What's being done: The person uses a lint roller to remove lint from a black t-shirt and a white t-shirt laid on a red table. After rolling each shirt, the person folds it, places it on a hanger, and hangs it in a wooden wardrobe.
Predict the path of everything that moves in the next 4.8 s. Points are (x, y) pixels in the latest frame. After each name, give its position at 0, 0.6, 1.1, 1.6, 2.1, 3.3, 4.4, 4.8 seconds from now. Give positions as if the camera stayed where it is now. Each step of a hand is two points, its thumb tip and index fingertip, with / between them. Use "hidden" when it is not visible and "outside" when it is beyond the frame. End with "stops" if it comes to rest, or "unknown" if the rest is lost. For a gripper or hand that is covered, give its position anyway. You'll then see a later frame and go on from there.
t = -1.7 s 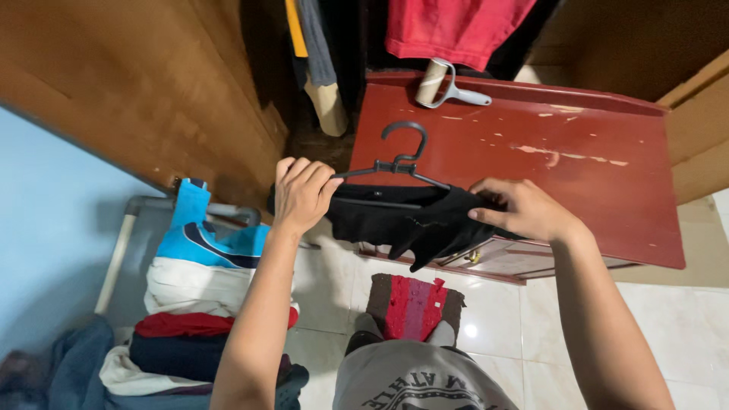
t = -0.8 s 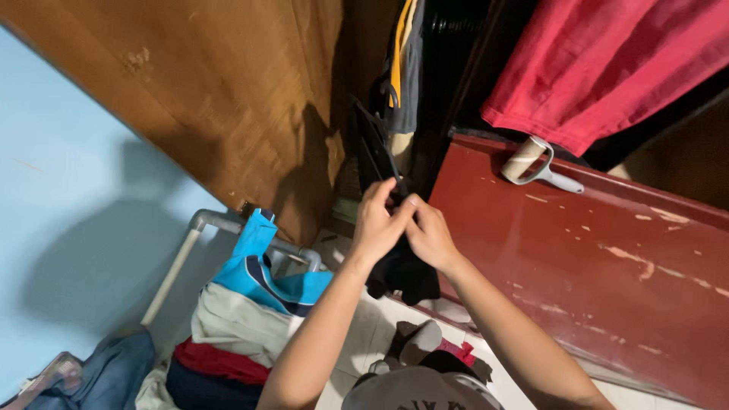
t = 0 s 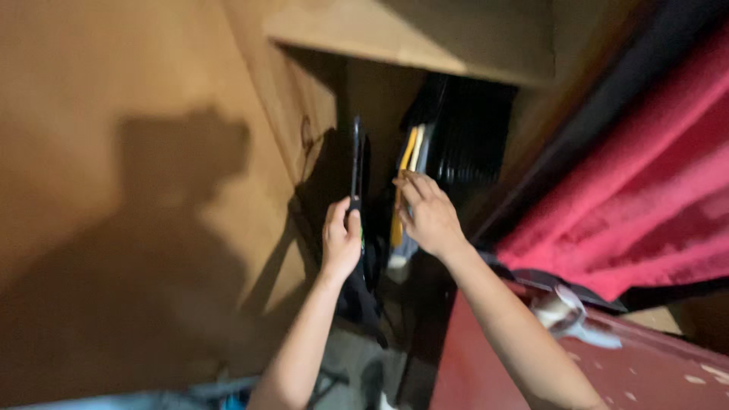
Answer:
black t-shirt: (360, 256) (370, 188) (377, 187) (389, 184) (374, 195) (388, 179) (363, 187) (363, 187)
black plastic hanger: (357, 171) (380, 115) (383, 117) (397, 139) (395, 121) (395, 121) hidden hidden
left hand: (354, 210)/(352, 197) (377, 142)/(376, 133) (383, 136)/(381, 131) (388, 190)/(387, 165) (359, 216)/(357, 200) (391, 204)/(386, 179) (313, 306)/(317, 301) outside
right hand: (401, 208)/(396, 181) (393, 179)/(391, 155) (394, 190)/(391, 165) (401, 215)/(403, 202) (384, 235)/(394, 240) (391, 236)/(389, 213) (343, 297)/(342, 292) (249, 384)/(248, 382)

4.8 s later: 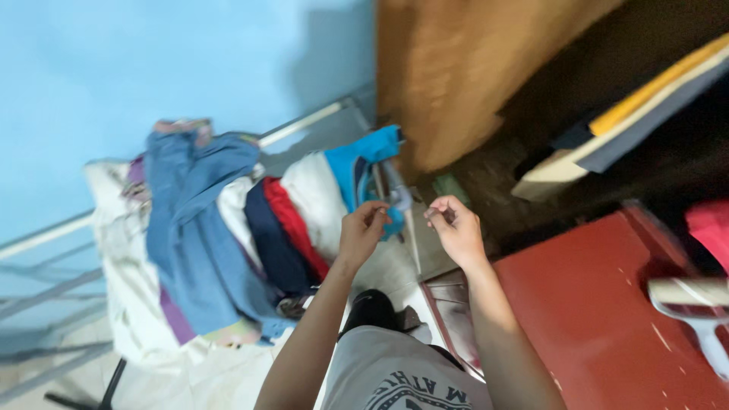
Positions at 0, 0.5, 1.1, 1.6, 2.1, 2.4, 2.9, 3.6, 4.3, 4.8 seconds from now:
white t-shirt with blue logo: (313, 205) (313, 205) (322, 212) (303, 221) (320, 225) (330, 232) (363, 298) outside outside outside
left hand: (383, 209)/(389, 206) (270, 248)/(274, 239) (280, 235)/(283, 226) (295, 228)/(284, 205) (327, 259)/(320, 223) (299, 257)/(310, 257) (341, 282)/(351, 266) (424, 318)/(439, 309) outside outside
right hand: (432, 211)/(431, 209) (323, 232)/(326, 219) (335, 214)/(335, 210) (334, 264)/(312, 248) (338, 219)/(334, 203) (364, 235)/(351, 204) (386, 322)/(385, 270) outside outside outside

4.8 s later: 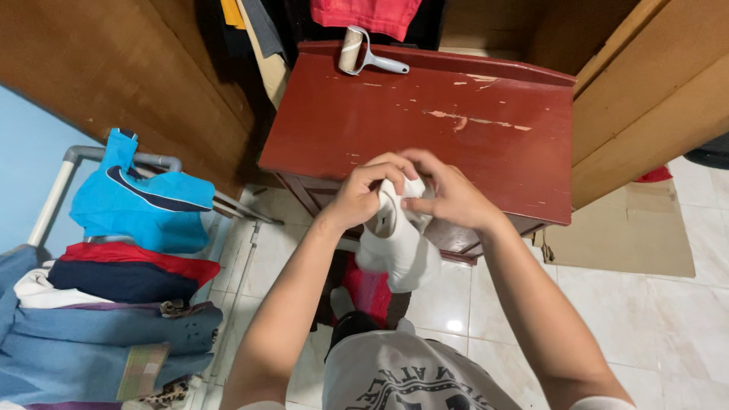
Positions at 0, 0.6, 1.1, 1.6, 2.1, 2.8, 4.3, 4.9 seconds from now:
white t-shirt with blue logo: (399, 233) (430, 239) (432, 225) (387, 243) (385, 239) (399, 113) (397, 125) (403, 123)
left hand: (394, 193)/(398, 194) (401, 232)/(383, 231) (353, 221)/(337, 212) (278, 214)/(266, 210) (268, 182)/(265, 184) (309, 39)/(303, 41) (383, 88)/(389, 76) (482, 102)/(488, 84)
right hand: (405, 202)/(405, 159) (446, 193)/(441, 185) (500, 186)/(504, 182) (507, 239)/(524, 236) (516, 212)/(518, 206) (507, 63)/(503, 74) (473, 89)/(485, 73) (518, 113)/(522, 110)

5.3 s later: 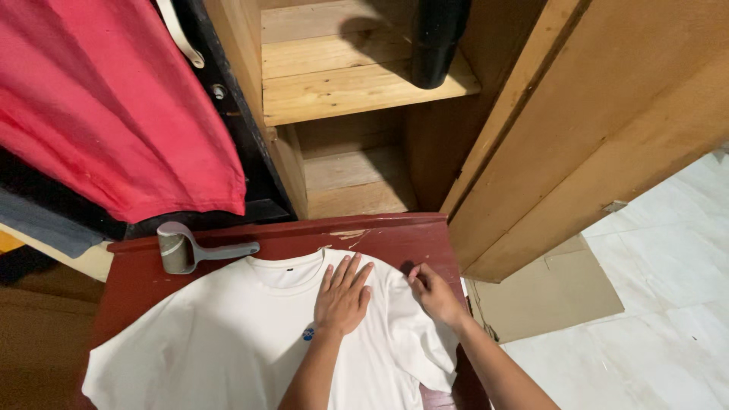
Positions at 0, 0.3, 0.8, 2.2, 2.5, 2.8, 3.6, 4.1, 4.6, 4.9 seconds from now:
white t-shirt with blue logo: (285, 336) (281, 363) (279, 363) (291, 361) (290, 361) (290, 357) (292, 350) (304, 358) (291, 368) (297, 364)
left hand: (368, 289)/(369, 263) (369, 297)/(373, 271) (379, 311)/(382, 294) (426, 326)/(429, 321) (422, 324)/(426, 301) (449, 347)/(439, 335) (462, 379)/(458, 372) (331, 395)/(332, 365) outside outside
right hand: (409, 281)/(411, 280) (440, 313)/(443, 304) (460, 295)/(459, 292) (480, 315)/(480, 309) (485, 320)/(487, 312) (483, 318)/(487, 310) (479, 314)/(483, 305) (347, 389)/(350, 354) outside (419, 408)/(430, 409)

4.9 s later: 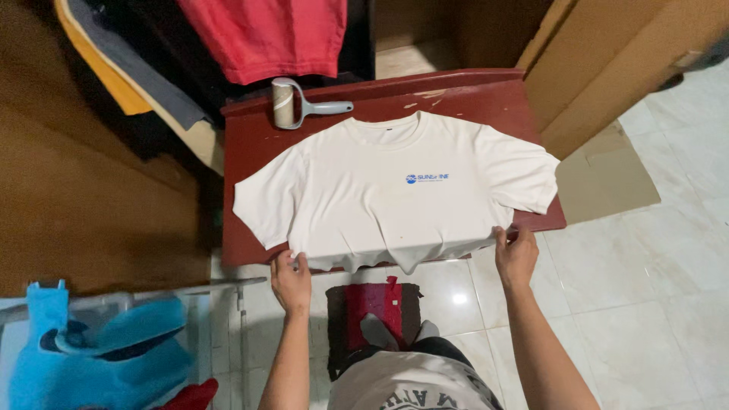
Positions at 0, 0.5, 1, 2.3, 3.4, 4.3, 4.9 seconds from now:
white t-shirt with blue logo: (393, 196) (396, 196) (396, 197) (368, 188) (324, 185) (312, 188) (329, 189)
left hand: (301, 255)/(292, 252) (294, 246)/(290, 250) (290, 256)/(286, 256) (217, 209)/(209, 210) (176, 212)/(166, 209) (246, 194)/(238, 169) (296, 182)/(287, 159)
right hand: (500, 230)/(510, 230) (507, 214)/(513, 218) (509, 210)/(513, 206) (260, 191)/(247, 177) (208, 168)/(205, 166) (281, 186)/(276, 163) (328, 182)/(329, 160)

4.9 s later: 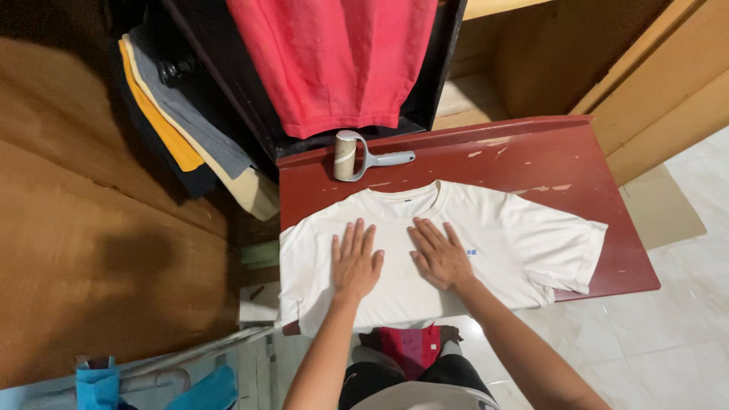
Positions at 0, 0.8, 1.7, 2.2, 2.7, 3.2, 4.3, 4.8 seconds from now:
white t-shirt with blue logo: (416, 260) (423, 252) (418, 255) (418, 248) (423, 246) (430, 252) (428, 249) (433, 242)
left hand: (379, 251)/(369, 225) (383, 253)/(370, 228) (348, 211)/(337, 191) (333, 195)/(330, 192) (419, 241)/(411, 218) (407, 277)/(398, 254) (326, 331)/(321, 328) (375, 295)/(365, 268)
right hand: (415, 253)/(413, 226) (431, 242)/(428, 214) (456, 178)/(455, 175) (457, 164)/(456, 162) (428, 231)/(426, 205) (467, 250)/(469, 223) (398, 289)/(393, 262) (429, 278)/(427, 250)

